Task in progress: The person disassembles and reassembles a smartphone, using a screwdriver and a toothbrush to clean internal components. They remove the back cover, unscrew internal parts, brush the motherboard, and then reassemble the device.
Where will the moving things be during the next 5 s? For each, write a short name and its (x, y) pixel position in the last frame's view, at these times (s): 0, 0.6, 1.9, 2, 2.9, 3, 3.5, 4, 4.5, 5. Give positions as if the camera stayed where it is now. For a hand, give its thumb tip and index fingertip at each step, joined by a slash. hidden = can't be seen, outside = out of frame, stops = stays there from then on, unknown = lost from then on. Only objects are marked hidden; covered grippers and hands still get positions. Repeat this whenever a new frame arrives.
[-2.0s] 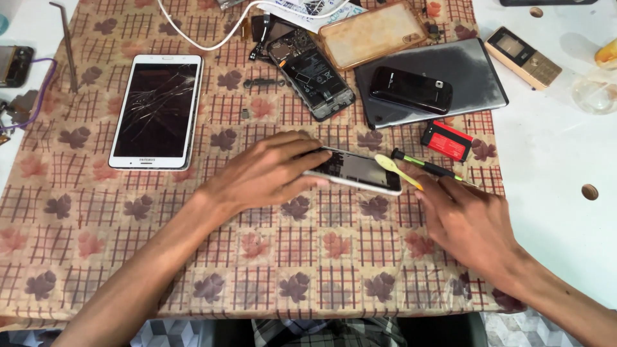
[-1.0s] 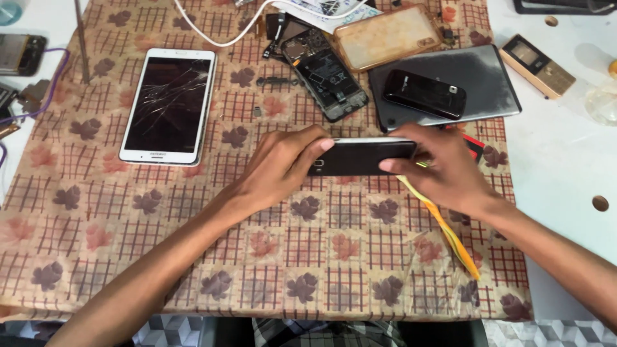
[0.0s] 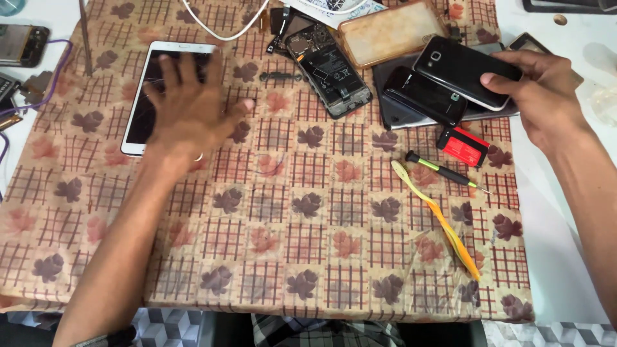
yellow toothbrush: (439, 214) (439, 214) (439, 214) (439, 214) (439, 214) (439, 214) (439, 223) (459, 186) (424, 197) (423, 199)
opened smartphone with exposed battery and board: (329, 70) (329, 70) (318, 68) (318, 72) (344, 198) (346, 194) stops
left hand: (249, 107)/(214, 47) (213, 101)/(152, 35) (254, 103)/(247, 74) (256, 97)/(248, 68) (298, 212)/(338, 172) (299, 211)/(339, 169) (298, 220)/(325, 157) (295, 215)/(323, 162) (302, 221)/(332, 161) (302, 217)/(328, 167)
right hand: (486, 79)/(489, 57) (486, 86)/(495, 63) (328, 101)/(326, 17) (328, 109)/(326, 24) (371, 232)/(356, 188) (370, 224)/(359, 185) (410, 201)/(407, 174) (462, 183)/(447, 167) (392, 190)/(389, 171) (410, 173)/(405, 167)

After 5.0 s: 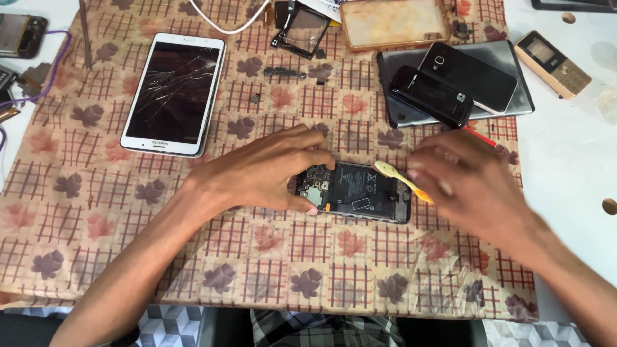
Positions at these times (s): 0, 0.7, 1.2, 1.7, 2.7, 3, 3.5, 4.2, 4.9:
black and green screwdriver: (429, 161) (429, 161) (429, 161) (429, 161) (428, 163) (428, 163) (431, 165) (418, 181) (365, 156)
left hand: (306, 215)/(333, 164) (307, 209)/(323, 177) (304, 208)/(332, 158) (302, 204)/(323, 161) (321, 198)/(339, 152) (316, 208)/(335, 150) (312, 207)/(320, 152) (310, 197)/(329, 151) (308, 198)/(344, 142)
right hand: (415, 172)/(410, 166) (423, 175)/(428, 159) (425, 174)/(429, 158) (425, 173)/(428, 159) (424, 171)/(424, 156) (432, 167)/(425, 158) (425, 171)/(418, 151) (415, 180)/(417, 167) (397, 155)/(391, 147)

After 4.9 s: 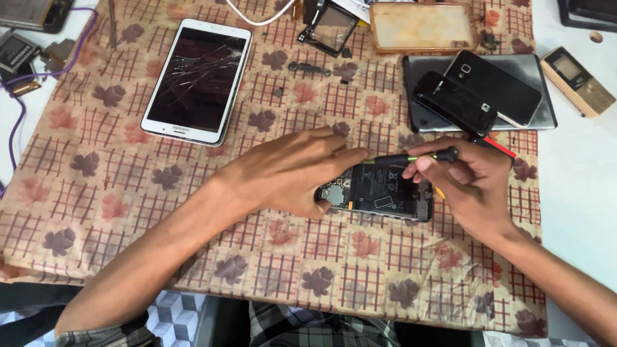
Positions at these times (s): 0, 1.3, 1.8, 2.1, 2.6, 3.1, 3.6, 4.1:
black and green screwdriver: (403, 159) (434, 159) (431, 158) (432, 160) (432, 155) (388, 136) (380, 140) (380, 141)
left hand: (326, 197)/(370, 143) (335, 165)/(341, 156) (324, 151)/(340, 157) (326, 150)/(349, 151) (337, 149)/(351, 139) (320, 204)/(342, 141) stops
right hand: (422, 160)/(415, 152) (435, 157)/(444, 145) (430, 160)/(440, 145) (429, 160)/(435, 147) (431, 154)/(440, 134) (389, 137)/(422, 105) (386, 139)/(411, 115) (384, 143)/(409, 117)

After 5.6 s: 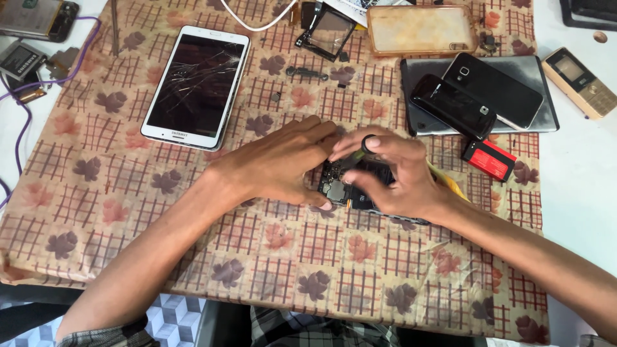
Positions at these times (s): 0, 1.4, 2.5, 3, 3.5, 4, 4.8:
black and green screwdriver: (358, 155) (358, 148) (384, 116) (386, 112) (385, 116) (376, 118) (386, 129)
left hand: (320, 212)/(329, 151) (321, 215)/(334, 147) (332, 166)/(338, 164) (324, 157)/(336, 153) (329, 188)/(331, 154) (314, 204)/(329, 149) (314, 207)/(331, 146)
right hand: (348, 176)/(364, 140) (350, 167)/(370, 133) (371, 139)/(412, 79) (369, 139)/(411, 79) (368, 141)/(411, 86) (367, 145)/(394, 84) (378, 138)/(382, 105)

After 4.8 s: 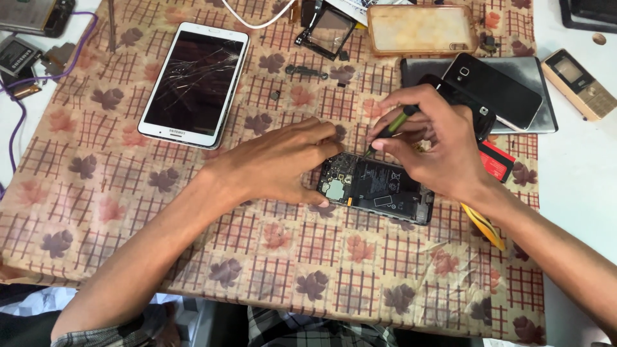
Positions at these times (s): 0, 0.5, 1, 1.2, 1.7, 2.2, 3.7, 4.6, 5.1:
black and green screwdriver: (389, 129) (390, 135) (392, 132) (393, 135) (393, 138) (379, 178) (397, 201) (379, 206) (376, 214)
right hand: (382, 138)/(387, 104) (381, 140)/(391, 120) (381, 136)/(393, 114) (382, 139)/(399, 128) (387, 137)/(408, 134) (365, 188)/(376, 172) (394, 205)/(409, 208) (379, 213)/(393, 209) (375, 221)/(389, 220)

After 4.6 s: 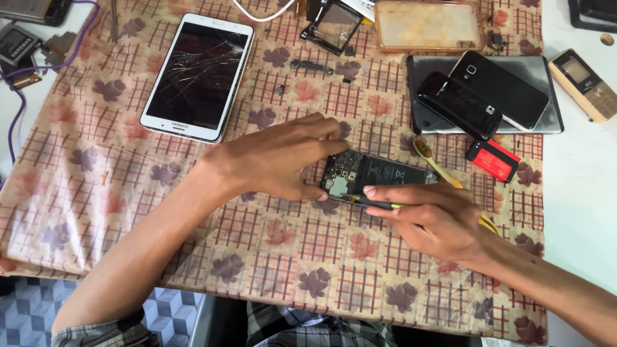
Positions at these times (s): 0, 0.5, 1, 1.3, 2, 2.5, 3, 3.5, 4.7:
black and green screwdriver: (384, 204) (381, 212) (373, 241) (381, 246) (396, 124) (395, 118) (389, 117) (388, 127) (362, 160)
left hand: (317, 200)/(347, 144) (321, 192)/(338, 147) (325, 187)/(349, 145) (328, 190)/(359, 143) (322, 198)/(354, 129) (323, 199)/(353, 123) (323, 198)/(351, 127) (324, 214)/(345, 148) (320, 209)/(340, 145)
right hand: (383, 211)/(397, 207) (378, 220)/(394, 218) (365, 245)/(385, 253) (375, 244)/(390, 249) (386, 121)/(406, 110) (383, 117)/(407, 93) (382, 113)/(394, 92) (380, 122)/(393, 102) (348, 167)/(347, 156)

